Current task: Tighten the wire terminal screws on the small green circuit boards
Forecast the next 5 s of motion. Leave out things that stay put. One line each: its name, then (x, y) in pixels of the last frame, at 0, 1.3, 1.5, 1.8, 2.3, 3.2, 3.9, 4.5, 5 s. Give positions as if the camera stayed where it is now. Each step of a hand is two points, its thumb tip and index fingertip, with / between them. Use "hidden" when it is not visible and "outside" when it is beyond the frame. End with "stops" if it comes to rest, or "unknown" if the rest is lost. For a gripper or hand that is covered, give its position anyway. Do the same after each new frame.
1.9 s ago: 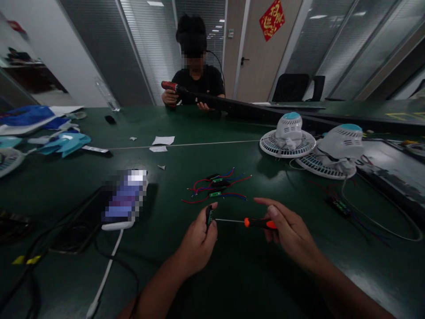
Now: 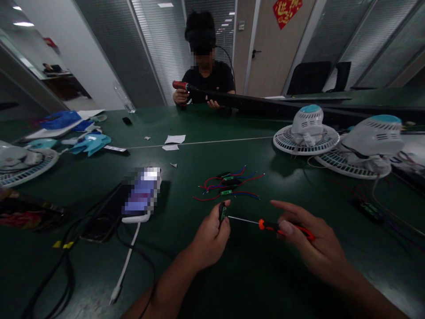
right hand: (278, 221)/(267, 205) (283, 213)/(269, 204) (280, 217)/(271, 201) (278, 220)/(274, 200) (281, 216)/(270, 202) (284, 212)/(274, 201) (279, 215)/(272, 205) (277, 215)/(273, 198) (279, 207)/(271, 198)

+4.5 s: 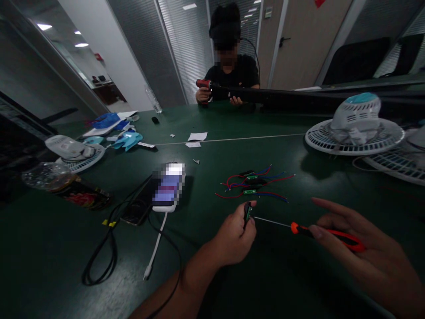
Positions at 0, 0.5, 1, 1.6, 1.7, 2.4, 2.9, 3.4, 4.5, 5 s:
orange and black screwdriver: (307, 230) (303, 231) (305, 230) (305, 230) (305, 230) (304, 227) (293, 220) (302, 215) outside outside
small green circuit board with wires: (248, 213) (246, 213) (246, 213) (247, 213) (247, 213) (248, 210) (246, 194) stops
left hand: (255, 220)/(257, 203) (254, 219)/(256, 203) (254, 218)/(256, 203) (253, 219)/(256, 203) (253, 219)/(256, 203) (249, 211)/(258, 212) (251, 201)/(248, 196) (248, 198)/(245, 193) (259, 239)/(257, 248) (257, 239)/(257, 249)
right hand: (312, 222)/(307, 202) (316, 213)/(303, 202) (315, 224)/(312, 202) (319, 220)/(305, 207) (319, 222)/(306, 206) (307, 220)/(301, 213) (292, 214)/(289, 214) (302, 209)/(299, 213) outside outside/(422, 226)

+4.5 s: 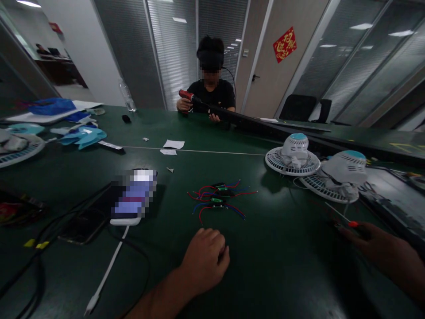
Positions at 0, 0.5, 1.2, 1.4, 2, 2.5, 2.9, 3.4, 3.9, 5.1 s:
orange and black screwdriver: (355, 226) (332, 226) (237, 223) (244, 224) (250, 249) (249, 251) (249, 251) (250, 252) (251, 254) (251, 247)
small green circuit board with wires: (347, 228) (333, 230) (228, 233) (215, 234) (206, 232) (206, 234) (206, 233) (206, 235) stops
left hand: (224, 247)/(221, 256) (222, 247)/(221, 257) (230, 235)/(235, 239) (222, 224)/(225, 230) (208, 212)/(214, 227) (209, 213)/(214, 228) (208, 212)/(213, 227) (211, 214)/(214, 228) (216, 218)/(217, 236) (216, 215)/(218, 233)
right hand: (344, 222)/(343, 222) (330, 235)/(328, 227) (221, 232)/(220, 224) (240, 222)/(233, 224) (254, 255)/(243, 244) (251, 256)/(238, 248) (250, 256)/(237, 248) (251, 257)/(239, 250) (258, 243)/(244, 252) (259, 235)/(244, 242)

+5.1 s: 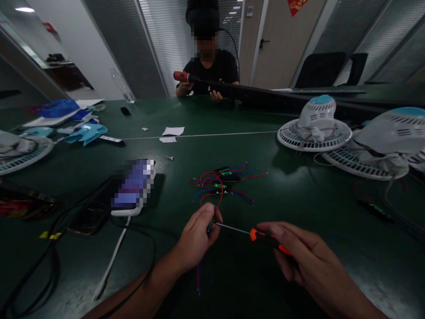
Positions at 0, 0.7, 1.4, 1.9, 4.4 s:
right hand: (268, 223)/(252, 230) (267, 230)/(259, 222) (272, 222)/(262, 219) (269, 226)/(262, 216) (276, 220)/(261, 220)

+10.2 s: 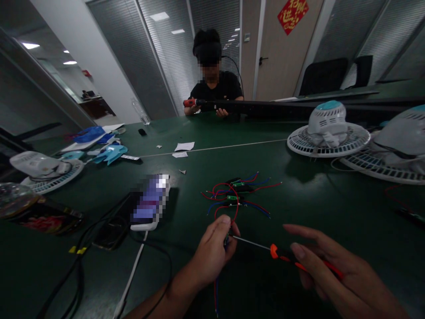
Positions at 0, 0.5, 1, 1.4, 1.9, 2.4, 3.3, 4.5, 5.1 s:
right hand: (292, 243)/(279, 231) (289, 244)/(279, 231) (297, 238)/(281, 235) (293, 244)/(283, 231) (302, 238)/(282, 234) (294, 244)/(285, 230) stops

